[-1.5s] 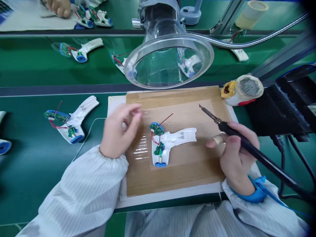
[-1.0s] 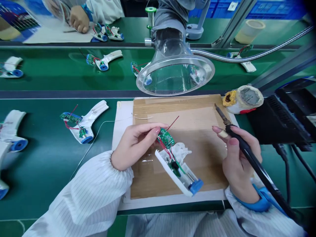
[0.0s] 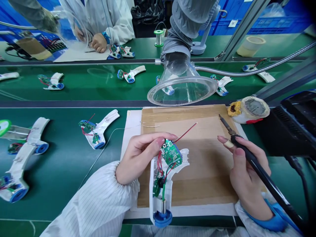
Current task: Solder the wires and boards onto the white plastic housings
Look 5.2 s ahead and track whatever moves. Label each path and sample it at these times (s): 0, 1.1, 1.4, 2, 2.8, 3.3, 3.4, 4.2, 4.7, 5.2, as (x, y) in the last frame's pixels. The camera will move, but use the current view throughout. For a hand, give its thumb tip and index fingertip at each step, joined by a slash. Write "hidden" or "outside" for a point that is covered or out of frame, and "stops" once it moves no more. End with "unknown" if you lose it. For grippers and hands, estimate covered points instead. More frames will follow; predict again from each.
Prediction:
black soldering iron: (243, 149) (246, 148) (248, 145) (253, 140) (252, 149) (253, 160) (241, 158) (214, 150) (215, 152) (219, 152)
thin solder wire: (116, 130) (116, 130) (116, 130) (116, 130) (116, 130) hidden hidden hidden (136, 145) (168, 129)
white housing with circuit board: (164, 178) (71, 124) stops
white housing with circuit board: (131, 74) (131, 74) (131, 74) (122, 89) (95, 134) (179, 164) (179, 164) (177, 161) (179, 161) (176, 158)
white housing with circuit board: (166, 87) (166, 87) (166, 87) (166, 87) (109, 110) (147, 121) (144, 115) (139, 113) (134, 117) (134, 117)
left hand: (167, 137)/(178, 139) (52, 95)/(53, 102) unknown

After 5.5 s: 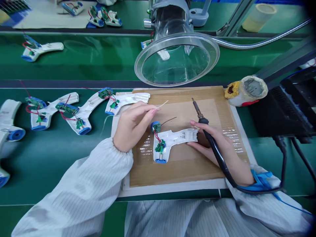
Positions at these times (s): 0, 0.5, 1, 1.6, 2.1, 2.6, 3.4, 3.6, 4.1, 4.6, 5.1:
black soldering iron: (208, 134) (233, 151) (227, 149) (230, 147) (225, 144) (228, 144) (234, 143) (229, 151) (238, 140) (207, 137) (227, 139)
thin solder wire: (159, 107) (121, 124) (122, 124) (122, 123) (122, 124) (103, 114) stops
white housing with circuit board: (168, 140) (171, 139) (171, 139) (171, 139) (171, 139) (171, 139) (171, 139) (171, 139) (171, 139) (174, 138) (176, 136)
left hand: (156, 112)/(161, 112) (168, 134)/(171, 137) (167, 133)/(169, 136) (169, 129)/(170, 132) (171, 130)/(172, 133) (171, 115)/(167, 121) (175, 133)/(177, 137) (176, 133)/(177, 136) (176, 133)/(177, 136) (175, 133)/(177, 136) (175, 130)/(176, 135)
right hand: (189, 142)/(193, 124) (232, 147)/(213, 144) (218, 144)/(208, 141) (224, 144)/(213, 139) (215, 141)/(209, 137) unknown

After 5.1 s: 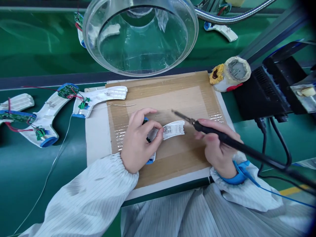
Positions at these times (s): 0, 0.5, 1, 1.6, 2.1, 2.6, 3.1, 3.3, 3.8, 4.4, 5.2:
black soldering iron: (212, 132) (213, 133) (194, 128) (213, 127) (219, 117) (224, 119) (212, 130) (200, 133) (218, 126) (212, 143) (210, 142)
thin solder wire: (72, 117) (72, 117) (72, 117) (72, 117) (72, 117) (72, 117) (72, 117) (72, 117) (80, 140) (96, 129) (96, 130)
white housing with circuit board: (160, 134) (160, 134) (160, 135) (161, 134) outside stops
white housing with circuit board: (94, 34) (94, 34) (94, 34) (94, 34) (83, 11) outside (146, 146) (154, 139) stops
right hand: (201, 132)/(194, 122) (206, 128)/(195, 127) (177, 138)/(178, 119) (181, 142)/(194, 130) (195, 132)/(208, 113) (198, 128)/(211, 113) (188, 139)/(197, 119) (181, 144)/(185, 124) (203, 126)/(201, 116) (201, 140)/(194, 138) (199, 138)/(193, 136)

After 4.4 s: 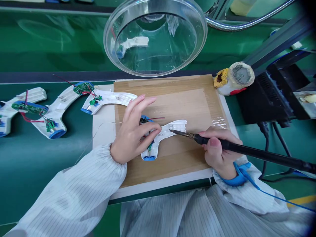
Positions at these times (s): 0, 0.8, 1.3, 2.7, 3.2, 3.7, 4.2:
black soldering iron: (215, 142) (213, 141) (211, 148) (215, 142) (198, 128) (193, 132) (215, 141)
thin solder wire: (103, 124) (103, 124) (101, 125) (77, 105) stops
left hand: (155, 128)/(159, 130) (158, 124)/(160, 126) (149, 120)/(154, 121) (162, 129)/(164, 132) (162, 129)/(164, 133) (163, 127)/(165, 131) (163, 127)/(164, 130)
right hand: (205, 139)/(198, 136) (202, 136)/(196, 134) (197, 141)/(189, 141) (205, 137)/(196, 135) (186, 132)/(184, 120) (182, 132)/(176, 120) (208, 138)/(196, 135)

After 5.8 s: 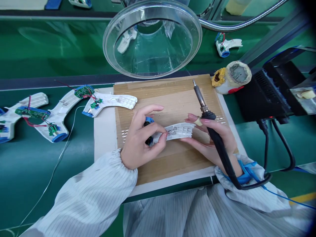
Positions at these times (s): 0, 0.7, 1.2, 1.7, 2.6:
black soldering iron: (211, 128) (204, 126) (208, 122) (197, 131) (222, 139)
thin solder wire: (78, 107) (78, 107) (70, 135) (55, 182) (160, 129)
white housing with circuit board: (105, 101) (105, 101) (144, 129) (155, 135) (160, 139)
white housing with circuit board: (164, 134) (15, 35) stops
left hand: (162, 131)/(166, 135) (21, 7)/(2, 18) (153, 130)/(161, 120) (114, 160)/(129, 154) (163, 129)/(162, 133)
right hand: (182, 140)/(193, 122) (181, 137)/(189, 119) (186, 134)/(196, 115) (182, 139)/(182, 122) (215, 133)/(205, 132)

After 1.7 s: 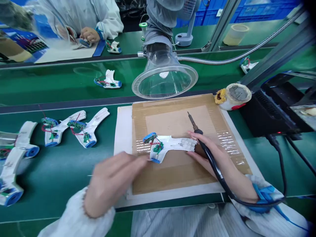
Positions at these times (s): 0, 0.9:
black soldering iron: (203, 144) (224, 151)
thin solder wire: (92, 175) (169, 140)
left hand: (134, 161)/(145, 157) (172, 140)/(171, 143)
right hand: (190, 150)/(189, 134) (218, 145)/(209, 144)

